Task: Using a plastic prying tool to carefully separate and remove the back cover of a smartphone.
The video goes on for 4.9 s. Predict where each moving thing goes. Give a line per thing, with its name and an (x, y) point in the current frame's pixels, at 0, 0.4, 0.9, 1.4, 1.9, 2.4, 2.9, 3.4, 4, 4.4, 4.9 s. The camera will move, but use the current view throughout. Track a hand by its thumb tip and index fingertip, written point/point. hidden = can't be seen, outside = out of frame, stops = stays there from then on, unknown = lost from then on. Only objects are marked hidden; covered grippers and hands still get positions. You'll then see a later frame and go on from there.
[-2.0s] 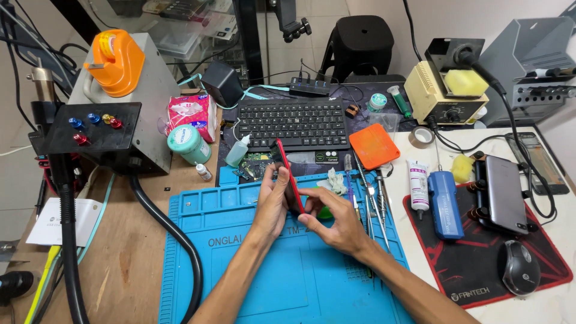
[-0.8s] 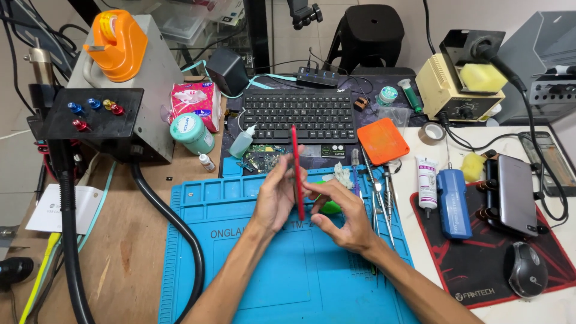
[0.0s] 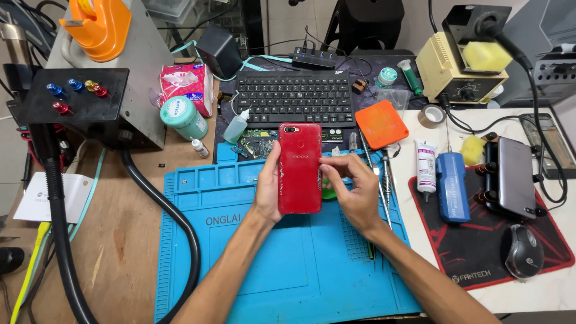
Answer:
red smartphone: (300, 168) (292, 165) (263, 151) (279, 159) (298, 169) (303, 172) (305, 172) (331, 189) (332, 189) (332, 192) (301, 171)
green plastic pry pick: (328, 191) (328, 191) (328, 191) (328, 185) (329, 148) (328, 154) (326, 159) stops
crumpled white tissue: (335, 154) (335, 154) (333, 164) (319, 175) (332, 141) (334, 151) stops
left hand: (278, 143)/(312, 146) (264, 140)/(307, 146) (232, 132)/(274, 129) (252, 134)/(289, 133) (278, 144)/(311, 149) (286, 146)/(320, 155) (286, 147)/(322, 158) (312, 159)/(349, 178) (312, 160)/(351, 179) (315, 162)/(353, 181) (278, 146)/(319, 155)
right hand: (325, 165)/(322, 158) (375, 133)/(377, 144) (339, 168)/(335, 161) (319, 196)/(320, 178) (345, 153)/(337, 142) (340, 154)/(328, 151) (339, 152)/(336, 149) (415, 122)/(418, 124) (438, 114)/(438, 139) (374, 146)/(386, 122) (387, 139)/(395, 125)

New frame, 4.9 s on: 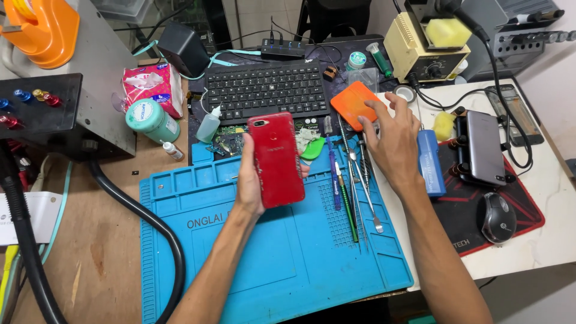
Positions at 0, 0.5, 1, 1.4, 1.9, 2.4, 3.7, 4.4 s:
red smartphone: (276, 159) (250, 147) (255, 148) (256, 150) (258, 149) (259, 150) (315, 189) (330, 204)
crumpled white tissue: (305, 139) (305, 139) (292, 129) (284, 143) stops
thin shiny pry blade: (278, 124) (278, 124) (278, 124) hidden hidden hidden (323, 129) (346, 148)
black computer mouse: (497, 218) (497, 218) (497, 218) (497, 218) (497, 218) (497, 218) (497, 218) (479, 209)
left hand: (249, 136)/(293, 142) (218, 125)/(260, 123) (224, 127)/(266, 128) (225, 125)/(269, 128) (228, 124)/(272, 128) (229, 126)/(271, 130) (330, 188)/(338, 174) (341, 208)/(353, 196)
right hand: (360, 120)/(366, 105) (308, 149)/(306, 141) (309, 121)/(308, 119) (301, 123)/(301, 121) (308, 122)/(310, 116) (299, 129)/(303, 117) (399, 167)/(396, 161) (467, 213)/(487, 193)

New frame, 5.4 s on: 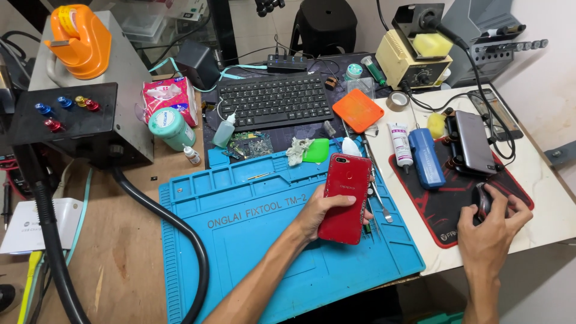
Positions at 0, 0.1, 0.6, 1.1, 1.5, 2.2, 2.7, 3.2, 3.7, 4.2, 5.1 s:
right hand: (476, 209)/(486, 186) (476, 208)/(485, 186) (475, 209)/(485, 187) (476, 209)/(484, 189) (476, 210)/(485, 188) (476, 209)/(485, 188) (474, 208)/(484, 188) (473, 208)/(484, 188) (473, 208)/(486, 187) (474, 208)/(487, 187) (475, 211)/(499, 190)

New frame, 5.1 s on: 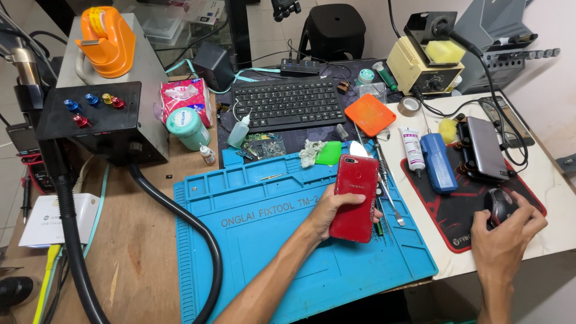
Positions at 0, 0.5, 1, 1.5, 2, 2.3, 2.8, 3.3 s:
red smartphone: (355, 199) (354, 198) (354, 199) (354, 197) (335, 179) (309, 166) (279, 153) (294, 162)
thin shiny pry blade: (357, 148) (357, 148) (359, 149) (359, 148) (328, 126) (289, 120) (339, 150) (338, 132)
left hand: (366, 199)/(372, 187) (366, 199)/(372, 187) (367, 200)/(372, 188) (367, 198)/(371, 188) (349, 181)/(351, 165) (321, 166)/(321, 150) (291, 149)/(288, 125) (301, 143)/(306, 137)
right hand: (488, 216)/(513, 196) (489, 213)/(509, 192) (489, 215)/(514, 191) (490, 212)/(519, 192) (368, 171)/(370, 152) (327, 144)/(328, 134) (347, 137)/(345, 132) (337, 145)/(339, 146)

